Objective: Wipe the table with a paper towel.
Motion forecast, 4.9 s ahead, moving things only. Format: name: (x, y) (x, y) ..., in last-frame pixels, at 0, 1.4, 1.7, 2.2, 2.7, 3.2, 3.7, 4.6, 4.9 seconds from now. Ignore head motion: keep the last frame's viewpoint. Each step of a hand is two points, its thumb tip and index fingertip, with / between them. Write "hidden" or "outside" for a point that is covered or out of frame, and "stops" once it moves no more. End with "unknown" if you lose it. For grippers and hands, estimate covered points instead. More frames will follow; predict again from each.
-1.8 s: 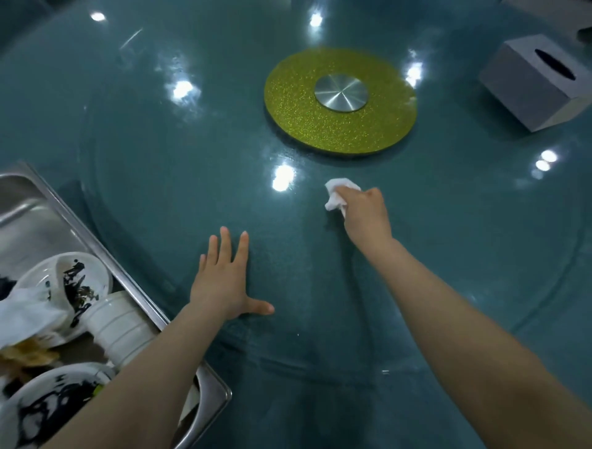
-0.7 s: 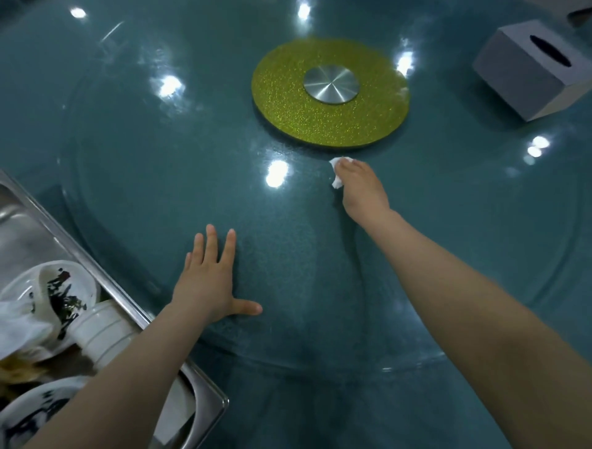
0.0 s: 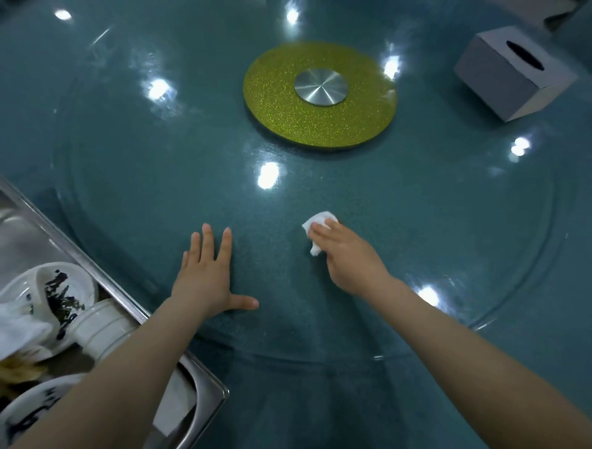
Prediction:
white paper towel: (318, 229) (360, 255) (380, 244) (420, 165) (311, 146) (262, 205) (312, 287) (334, 284) (251, 287)
left hand: (260, 303)/(224, 225) (304, 318)/(304, 252) (337, 300)/(320, 250) (305, 232)/(301, 201) (242, 249)/(211, 211) (214, 280)/(203, 245) (213, 344)/(206, 306) (155, 426)/(159, 383) outside/(41, 440)
right hand: (335, 250)/(309, 232) (380, 281)/(359, 246) (411, 269)/(389, 242) (426, 189)/(419, 169) (318, 173)/(309, 154) (289, 228)/(263, 212) (347, 316)/(314, 312) (369, 317)/(338, 300) (267, 324)/(252, 301)

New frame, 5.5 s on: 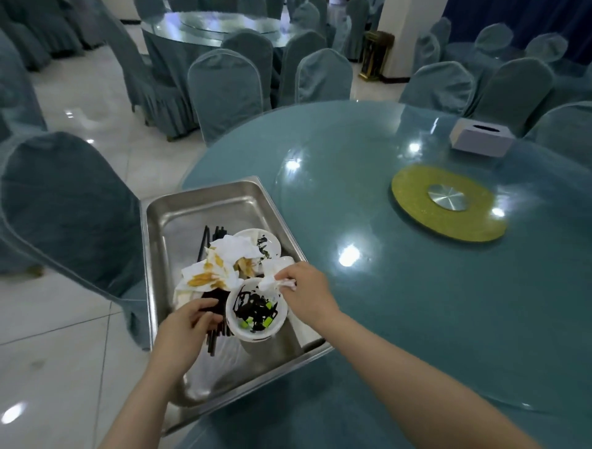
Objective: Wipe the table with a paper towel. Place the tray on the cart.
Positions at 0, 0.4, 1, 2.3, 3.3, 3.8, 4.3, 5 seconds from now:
white paper towel: (276, 274) (237, 240) (242, 241) hidden hidden hidden hidden hidden
stainless steel tray: (231, 289) (231, 289) (235, 287) outside hidden hidden hidden hidden
left hand: (208, 313)/(217, 301) (170, 331)/(174, 317) (168, 328)/(147, 296) (486, 404)/(491, 341) unknown
right hand: (282, 285)/(274, 279) (233, 242)/(236, 228) (305, 276)/(308, 260) outside unknown

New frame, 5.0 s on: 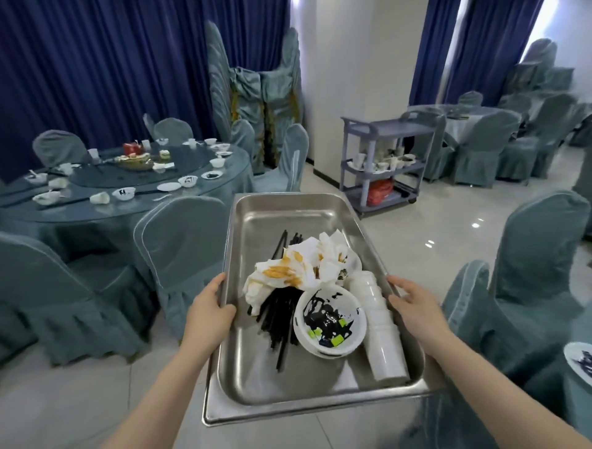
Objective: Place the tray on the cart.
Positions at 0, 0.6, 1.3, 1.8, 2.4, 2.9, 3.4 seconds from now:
stainless steel tray: (307, 298) (331, 198) (368, 143) (389, 124) (395, 120) (398, 124) (391, 124)
left hand: (228, 307)/(227, 270) (293, 196)/(293, 182) (344, 141)/(344, 136) (369, 117)/(368, 116) (377, 116)/(377, 115) (381, 122)/(380, 122) (374, 125)/(374, 125)
right hand: (390, 297)/(383, 276) (376, 201)/(375, 194) (396, 144)/(395, 141) (413, 125)/(412, 122) (414, 121)/(414, 120) (415, 125)/(415, 123) (407, 127)/(408, 125)

